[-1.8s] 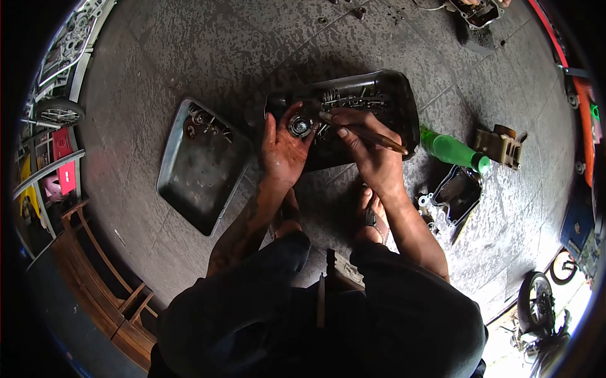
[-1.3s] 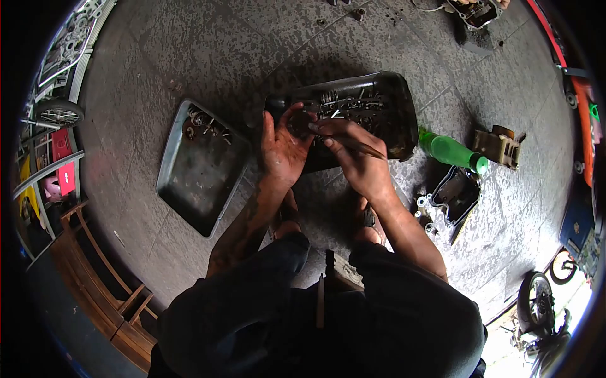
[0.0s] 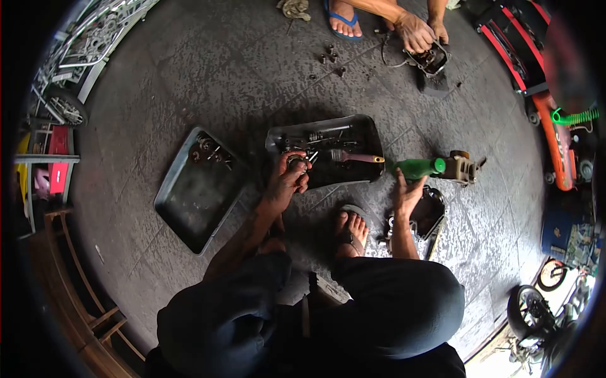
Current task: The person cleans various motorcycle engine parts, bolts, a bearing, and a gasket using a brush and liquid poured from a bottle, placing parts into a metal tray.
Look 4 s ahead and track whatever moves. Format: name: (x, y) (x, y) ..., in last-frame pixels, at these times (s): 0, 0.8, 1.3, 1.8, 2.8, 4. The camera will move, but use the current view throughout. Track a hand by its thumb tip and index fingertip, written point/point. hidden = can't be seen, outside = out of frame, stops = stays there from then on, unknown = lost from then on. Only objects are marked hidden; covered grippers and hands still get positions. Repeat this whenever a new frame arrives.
round metal bearing: (296, 165) (312, 155) (306, 157) stops
green plastic bottle: (417, 168) (366, 179) (358, 174) (358, 175) (351, 184) (355, 176)
left hand: (300, 161)/(302, 152) (300, 143)/(318, 142) (296, 145)/(312, 142) (292, 145)/(311, 144) (295, 148)/(311, 146) (312, 169)/(306, 136)
right hand: (399, 170)/(418, 166) (386, 200)/(388, 167) (380, 190)/(386, 163) (382, 192)/(385, 164) (376, 199)/(380, 172) (383, 189)/(387, 163)

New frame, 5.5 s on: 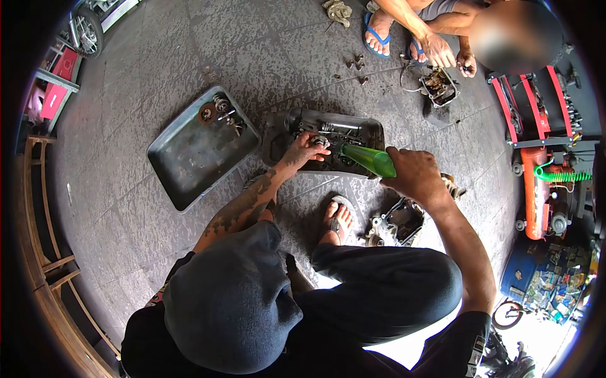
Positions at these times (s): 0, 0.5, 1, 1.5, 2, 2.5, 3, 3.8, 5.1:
round metal bearing: (321, 143) (320, 144) (322, 152) (262, 125) (244, 133) (249, 141) stops
paintbrush with purple and yellow handle: hidden (358, 154) (358, 154) (358, 154) (358, 154) (358, 154) (358, 154) (358, 154) (393, 177)
green plastic bottle: hidden (366, 177) (378, 191) (394, 198) (395, 199) (400, 196) (407, 181) (405, 176) (406, 175)
left hand: (323, 143)/(325, 136) (327, 150)/(325, 136) (323, 157)/(324, 146) (263, 127)/(258, 119) (251, 152)/(247, 149) (244, 140)/(241, 135) (227, 140)/(225, 136) (321, 164)/(324, 156) (343, 151)/(345, 142)

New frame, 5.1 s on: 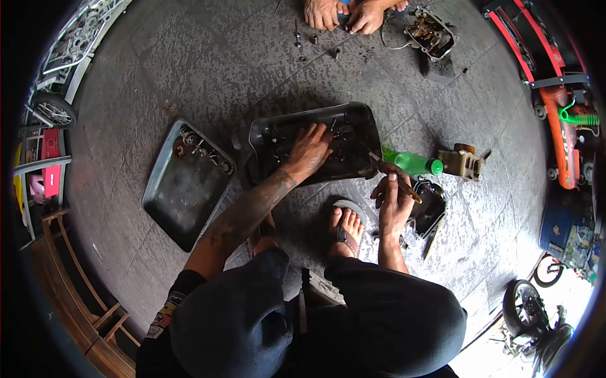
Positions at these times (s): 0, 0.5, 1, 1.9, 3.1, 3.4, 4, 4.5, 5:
paintbrush with purple and yellow handle: (394, 174) (363, 155) (353, 147) (329, 137) (336, 131) (334, 132) (338, 132) (312, 149) (321, 143)
metal cylinder gasket: hidden (279, 145) (283, 148) (287, 155) (292, 157) (285, 159) (280, 159) (277, 147) (275, 151)
left hand: (330, 150)/(330, 139) (290, 142)/(285, 135) (292, 145)/(298, 134) (276, 140)/(299, 131) (285, 154)/(296, 138) (273, 152)/(289, 130) (267, 151)/(285, 128) (251, 134)/(273, 121) (244, 138)/(270, 121)
right hand: (393, 174)/(387, 165) (356, 157)/(355, 151) (340, 146)/(342, 141) (316, 136)/(316, 132) (329, 129)/(333, 127) (328, 129)/(329, 126) (330, 132)/(336, 129) (301, 155)/(305, 151) (313, 150)/(317, 146)

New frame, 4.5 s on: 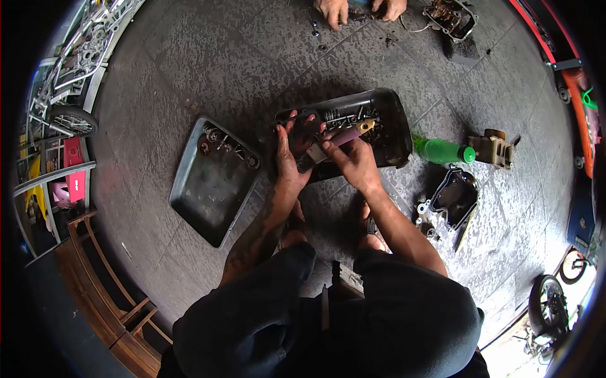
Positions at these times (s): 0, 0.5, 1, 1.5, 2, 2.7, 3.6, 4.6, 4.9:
paintbrush with purple and yellow handle: (339, 139) (348, 132) (356, 121) (366, 122) (356, 125) (349, 125) (365, 119) (358, 126) (370, 120)
metal cylinder gasket: (303, 139) (301, 143) (314, 148) (309, 144) (318, 136) (322, 126) (330, 126) stops
left hand: (275, 127)/(297, 112) (268, 131)/(294, 112) (283, 127)/(307, 112) (297, 122)/(305, 118) (318, 124)/(316, 131) (312, 125)/(309, 122) (314, 127)/(313, 129) (327, 139)/(324, 132) (311, 139)/(312, 135)
right hand: (328, 145)/(332, 141) (340, 140)/(344, 135) (343, 122)/(345, 117) (355, 123)/(360, 118) (345, 134)/(344, 123) (347, 138)/(349, 127) (354, 128)/(356, 118) (349, 135)/(352, 126) (356, 126)/(360, 126)

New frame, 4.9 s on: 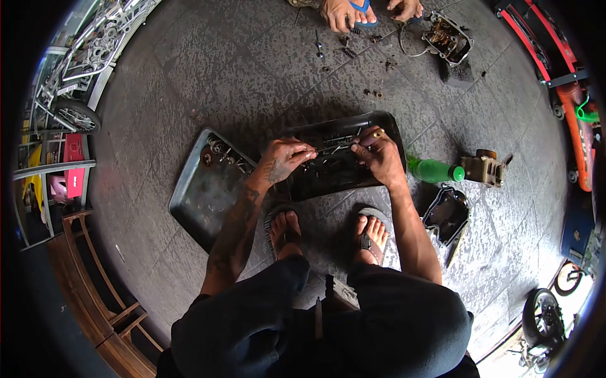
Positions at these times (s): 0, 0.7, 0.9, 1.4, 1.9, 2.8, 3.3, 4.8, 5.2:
paintbrush with purple and yellow handle: (367, 141) (388, 141) (393, 141) (382, 148) (372, 155) (379, 156) (355, 166) (370, 159) (370, 163)
metal cylinder gasket: (331, 147) (341, 153) (344, 151) (328, 154) (316, 153) (310, 163) (302, 168) (299, 161) (300, 159)
left hand: (312, 157)/(313, 153) (321, 161)/(323, 161) (325, 167)/(326, 170) (320, 163)/(328, 156) (328, 168)/(330, 164) (303, 156)/(316, 154) (296, 159)/(303, 145) (293, 158)/(303, 150) (291, 158)/(301, 151)
right hand: (355, 147)/(358, 147) (371, 138)/(371, 136) (377, 136)/(376, 134) (364, 142)/(364, 142) (353, 150)/(356, 149) (361, 150)/(365, 147) (347, 174)/(347, 163) (359, 162)/(362, 156) (360, 167)/(364, 162)

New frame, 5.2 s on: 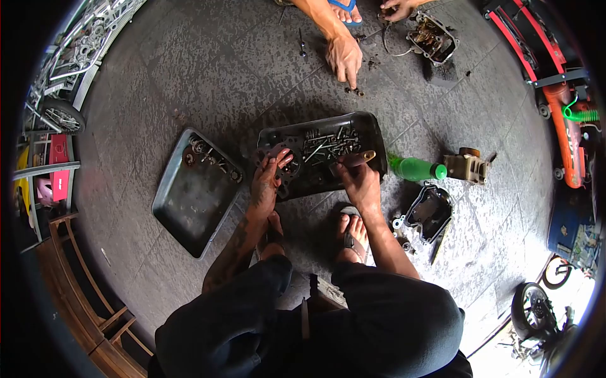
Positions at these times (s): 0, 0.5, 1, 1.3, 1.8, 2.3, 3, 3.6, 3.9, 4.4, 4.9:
paintbrush with purple and yellow handle: (351, 162) (337, 156) (349, 142) (349, 146) (346, 148) (354, 141) (349, 143) (349, 143) (349, 143) (350, 138) (319, 161)
metal cylinder gasket: (281, 159) (279, 160) (292, 166) (288, 160) (294, 160) (286, 159) (289, 168) (289, 169) (284, 165) stops
left hand: (272, 158)/(282, 150) (271, 154)/(280, 142) (285, 157)/(293, 147) (276, 156)/(285, 151) (303, 161)/(302, 150) (281, 150)/(288, 138) (279, 163)/(289, 152) (280, 162)/(289, 151) (272, 160)/(284, 147) (268, 160)/(279, 145) (241, 157)/(271, 144)
right hand: (341, 166)/(345, 160) (332, 164)/(334, 158) (335, 143)/(337, 139) (336, 152)/(341, 148) (331, 148)/(329, 143) (347, 148)/(358, 133) (378, 84)/(374, 67) (380, 78)/(375, 66) (355, 130)/(355, 123) (345, 144)/(347, 137) (317, 174)/(318, 164)

